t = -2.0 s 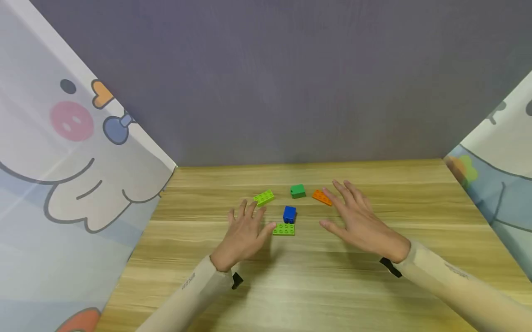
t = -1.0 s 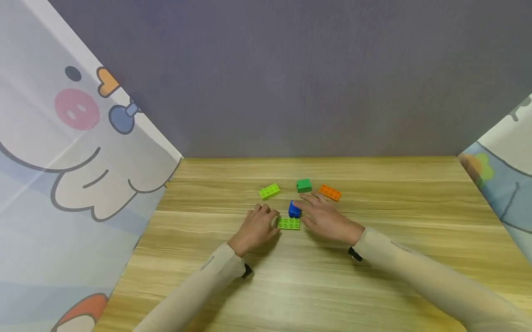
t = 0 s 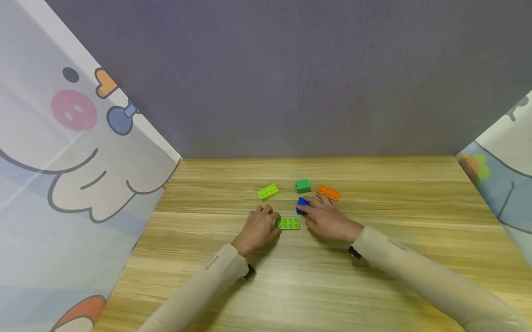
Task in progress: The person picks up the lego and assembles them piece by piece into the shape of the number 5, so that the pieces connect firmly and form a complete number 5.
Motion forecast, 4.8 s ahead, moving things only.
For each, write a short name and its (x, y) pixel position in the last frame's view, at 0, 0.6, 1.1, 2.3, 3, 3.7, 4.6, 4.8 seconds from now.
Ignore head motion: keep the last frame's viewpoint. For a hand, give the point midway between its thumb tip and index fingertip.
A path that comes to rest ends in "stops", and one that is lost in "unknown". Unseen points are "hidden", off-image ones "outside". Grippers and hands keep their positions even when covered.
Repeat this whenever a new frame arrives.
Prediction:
blue square lego brick: (303, 206) (319, 203) stops
dark green square lego brick: (303, 186) (303, 186) (303, 186) (303, 186) (303, 186) (302, 186) (291, 184) (291, 187)
left hand: (280, 228) (282, 226) (282, 213) (293, 193) (296, 188) (297, 188) (288, 187) (289, 187)
right hand: (302, 217) (319, 213) (319, 212) (316, 214) stops

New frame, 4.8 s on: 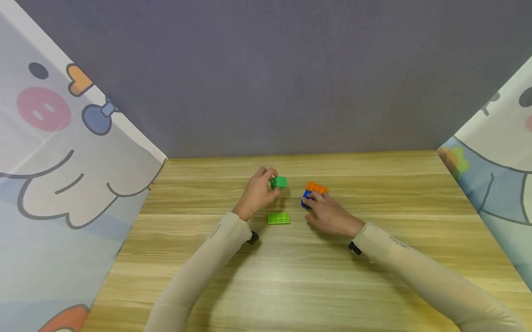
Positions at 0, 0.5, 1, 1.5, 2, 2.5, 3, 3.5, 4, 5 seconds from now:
dark green square lego brick: (279, 183) (274, 189) (276, 195) (277, 200) (280, 203) (281, 203) (283, 204) (283, 209) (283, 212) (283, 214)
left hand: (277, 183) (274, 189) (276, 196) (279, 201) (282, 205) (283, 206) (282, 207) (282, 212) (282, 216) (282, 218)
right hand: (305, 210) (305, 208) (305, 206) (292, 205) (286, 209) (287, 208) (289, 209) (289, 214) stops

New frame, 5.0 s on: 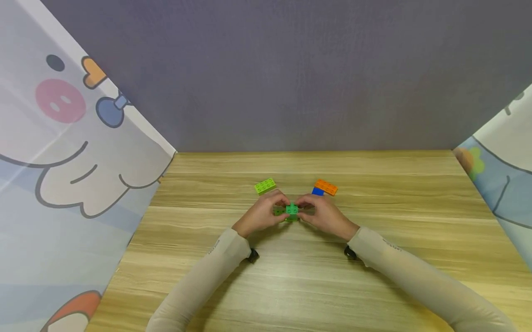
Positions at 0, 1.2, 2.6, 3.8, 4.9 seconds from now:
left hand: (290, 215) (291, 215) (271, 190) (260, 187) (261, 190)

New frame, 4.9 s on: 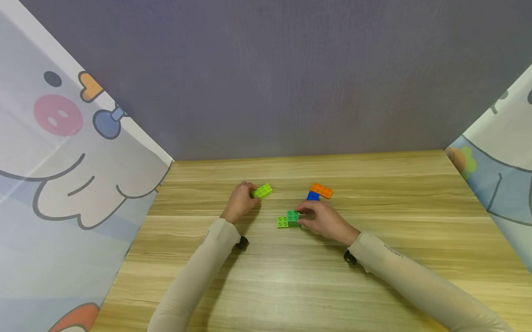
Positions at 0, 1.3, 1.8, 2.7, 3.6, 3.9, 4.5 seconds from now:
lime green long lego brick: (262, 191) (270, 199) (272, 201) (286, 207) stops
left hand: (256, 196) (262, 204) (265, 206) (279, 211) stops

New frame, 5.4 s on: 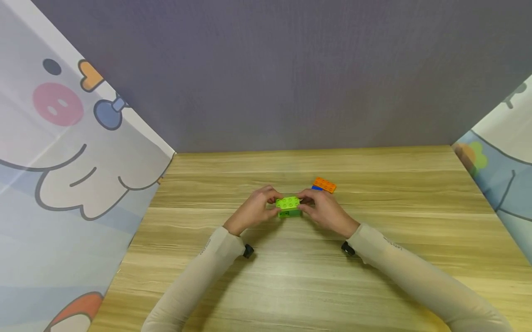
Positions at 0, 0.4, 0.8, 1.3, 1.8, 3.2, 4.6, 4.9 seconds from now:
right hand: (297, 206) (297, 208) (297, 208) (296, 208) (297, 208) (312, 199) stops

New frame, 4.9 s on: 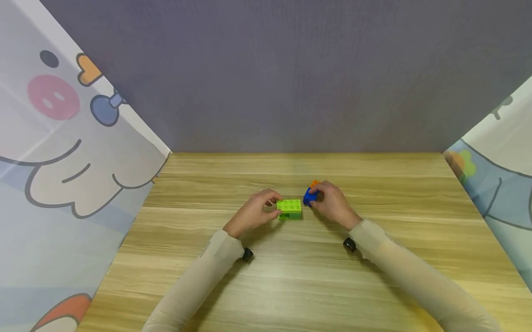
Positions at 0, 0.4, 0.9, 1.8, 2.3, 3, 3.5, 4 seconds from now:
blue square lego brick: (310, 196) (307, 191) (303, 192) (292, 196) (290, 198) (284, 196) (280, 194) (279, 195)
left hand: (283, 210) (284, 209) (285, 206) (288, 200) (288, 201) (281, 198) (278, 197) (276, 197)
right hand: (311, 201) (310, 194) (306, 194) (295, 193) (293, 195) (295, 196) (297, 205) (297, 211)

